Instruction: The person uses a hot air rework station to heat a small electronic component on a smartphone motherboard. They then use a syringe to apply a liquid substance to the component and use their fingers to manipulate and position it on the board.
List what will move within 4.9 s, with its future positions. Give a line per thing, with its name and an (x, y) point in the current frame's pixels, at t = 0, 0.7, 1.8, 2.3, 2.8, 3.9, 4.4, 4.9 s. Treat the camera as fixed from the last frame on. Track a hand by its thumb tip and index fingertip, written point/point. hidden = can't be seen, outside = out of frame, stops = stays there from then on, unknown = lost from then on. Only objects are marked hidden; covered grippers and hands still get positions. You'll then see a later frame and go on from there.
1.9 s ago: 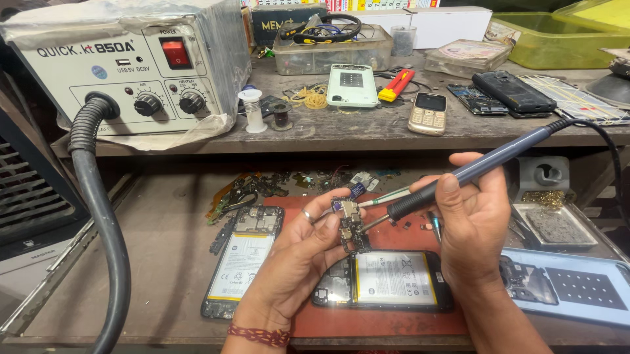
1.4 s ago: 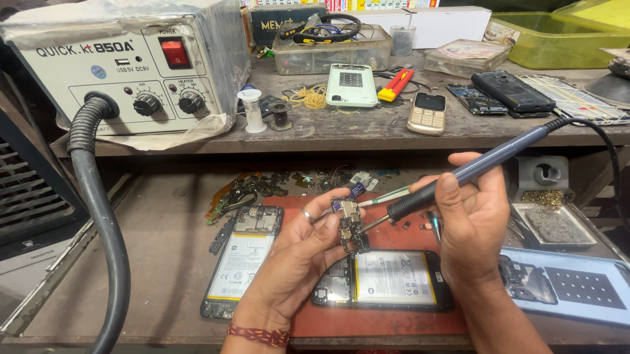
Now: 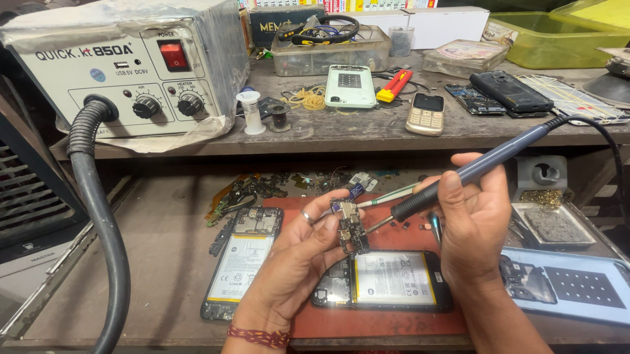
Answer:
grey-blue soldering iron: (474, 170) (478, 170) (576, 153) outside outside outside (622, 149) (610, 178)
smartphone motherboard: (351, 227) (349, 226) (339, 221) (376, 191) (402, 188) (407, 193) (407, 193) (411, 202)
left hand: (334, 220)/(347, 194) (331, 217)/(346, 192) (319, 219)/(328, 193) (356, 177)/(367, 162) (385, 176)/(392, 160) (397, 184)/(396, 162) (400, 176)/(397, 165) (400, 195)/(400, 172)
right hand: (447, 174)/(457, 160) (451, 171)/(460, 159) (553, 151)/(546, 145) outside (614, 136)/outside (590, 163)/(614, 148) (570, 162)/(575, 153) (562, 182)/(569, 166)

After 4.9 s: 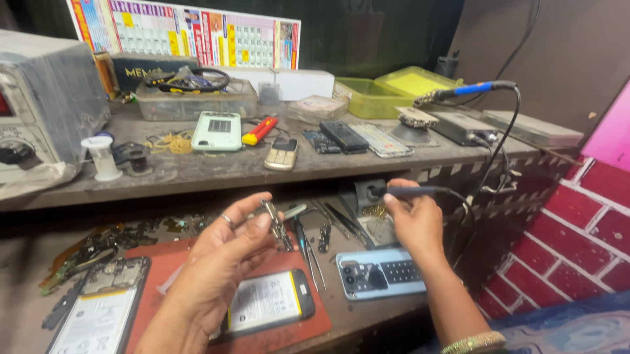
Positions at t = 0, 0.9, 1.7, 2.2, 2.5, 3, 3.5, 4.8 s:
grey-blue soldering iron: (408, 192) (392, 199) stops
smartphone motherboard: (277, 225) (215, 266) (206, 291) (205, 301) (199, 289) (209, 299) (209, 308) (208, 319)
left hand: (264, 220)/(269, 201) (195, 261)/(210, 235) (193, 278)/(207, 263) (188, 278)/(194, 273) (182, 266)/(187, 260) (190, 274)/(197, 268) (195, 286)/(200, 282) (191, 296)/(197, 283)
right hand: (388, 198)/(393, 186) (271, 243)/(265, 229) (217, 264)/(212, 261) (220, 268)/(210, 267) (216, 257)/(213, 252) (220, 264)/(220, 259) (218, 281)/(216, 275) (213, 313)/(211, 296)

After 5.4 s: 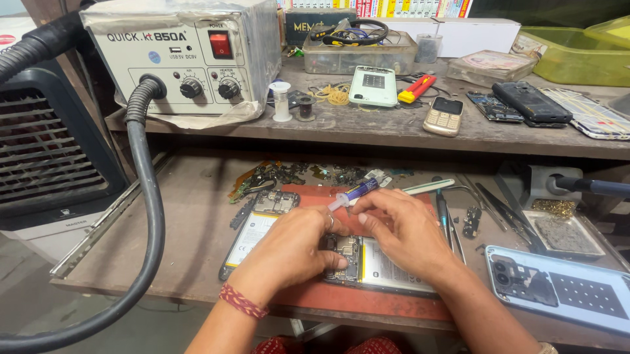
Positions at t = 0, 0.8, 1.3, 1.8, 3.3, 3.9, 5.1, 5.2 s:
left hand: (342, 267)/(342, 234) (341, 269)/(344, 239) (341, 271)/(347, 236) (340, 275)/(348, 236) (340, 274)/(344, 240) (342, 273)/(344, 237) (336, 275)/(343, 247) (335, 276)/(342, 252)
right hand: (362, 218)/(357, 211) (362, 230)/(357, 222) (363, 241)/(363, 236) (368, 241)/(367, 239) (368, 240)/(368, 237) stops

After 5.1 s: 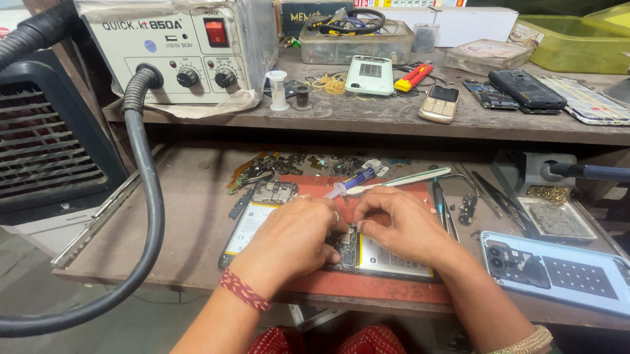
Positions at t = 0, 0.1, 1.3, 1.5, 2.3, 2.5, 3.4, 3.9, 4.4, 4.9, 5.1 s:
left hand: (333, 261)/(340, 233) (332, 262)/(339, 238) (343, 237)/(344, 225) (346, 237)/(354, 220) (332, 233)/(348, 231) (326, 235)/(335, 231) (348, 250)/(344, 223) (344, 238)/(352, 217) (347, 229)/(346, 225) (351, 229)/(348, 226) (347, 226)/(346, 227)
right hand: (362, 228)/(363, 222) (363, 227)/(362, 220) (376, 214)/(367, 215) (374, 215)/(366, 218) (370, 224)/(367, 217) (370, 223)/(365, 219) (372, 224)/(366, 214) (373, 239)/(357, 209) stops

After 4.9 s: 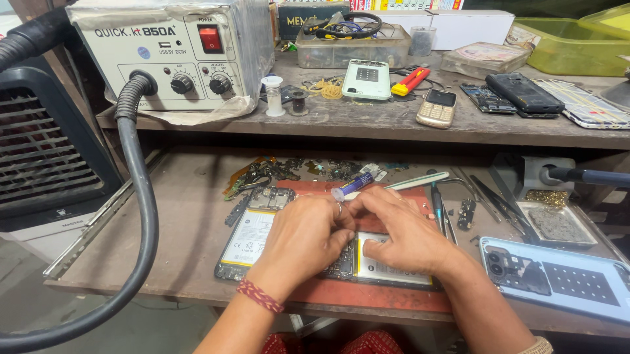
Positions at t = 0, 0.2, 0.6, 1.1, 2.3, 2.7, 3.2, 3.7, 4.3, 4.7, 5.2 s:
left hand: (347, 236)/(344, 233) (343, 233)/(342, 234) (345, 227)/(339, 229) (346, 228)/(340, 224) (349, 230)/(339, 219) (346, 233)/(335, 216) (347, 230)/(337, 204) (335, 229)/(341, 226) (323, 239)/(345, 240) (340, 234)/(337, 236) (331, 247)/(347, 234)
right hand: (368, 248)/(352, 216) (369, 248)/(352, 215) (369, 248)/(355, 217) (370, 246)/(356, 215) (370, 250)/(364, 226) (368, 250)/(358, 228) (368, 253)/(359, 229) (369, 253)/(356, 232) (369, 253)/(364, 237) (368, 252)/(349, 222) (370, 253)/(370, 239)

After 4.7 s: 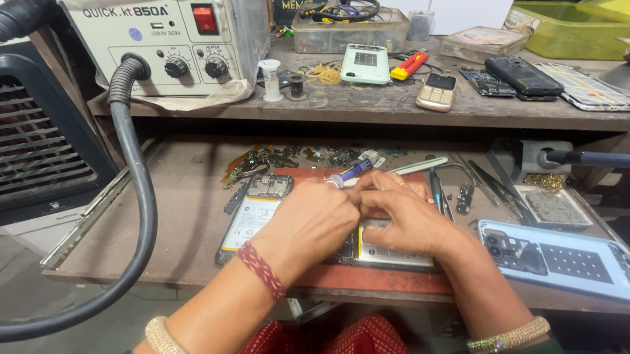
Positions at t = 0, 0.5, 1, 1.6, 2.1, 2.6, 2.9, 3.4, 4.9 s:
smartphone motherboard: (345, 247) (341, 243) (333, 240) stops
left hand: (340, 218)/(337, 220) (331, 231)/(347, 218) (313, 224)/(327, 209) (288, 221)/(304, 212) (314, 214)/(315, 204) (311, 230)/(313, 224) (311, 235)/(312, 227) stops
right hand: (368, 236)/(348, 207) (370, 237)/(370, 223) (374, 247)/(354, 219) (357, 230)/(342, 210) (350, 206)/(341, 190) (349, 217)/(337, 208) (343, 228)/(328, 220) (347, 229)/(334, 222) (345, 237)/(328, 223)

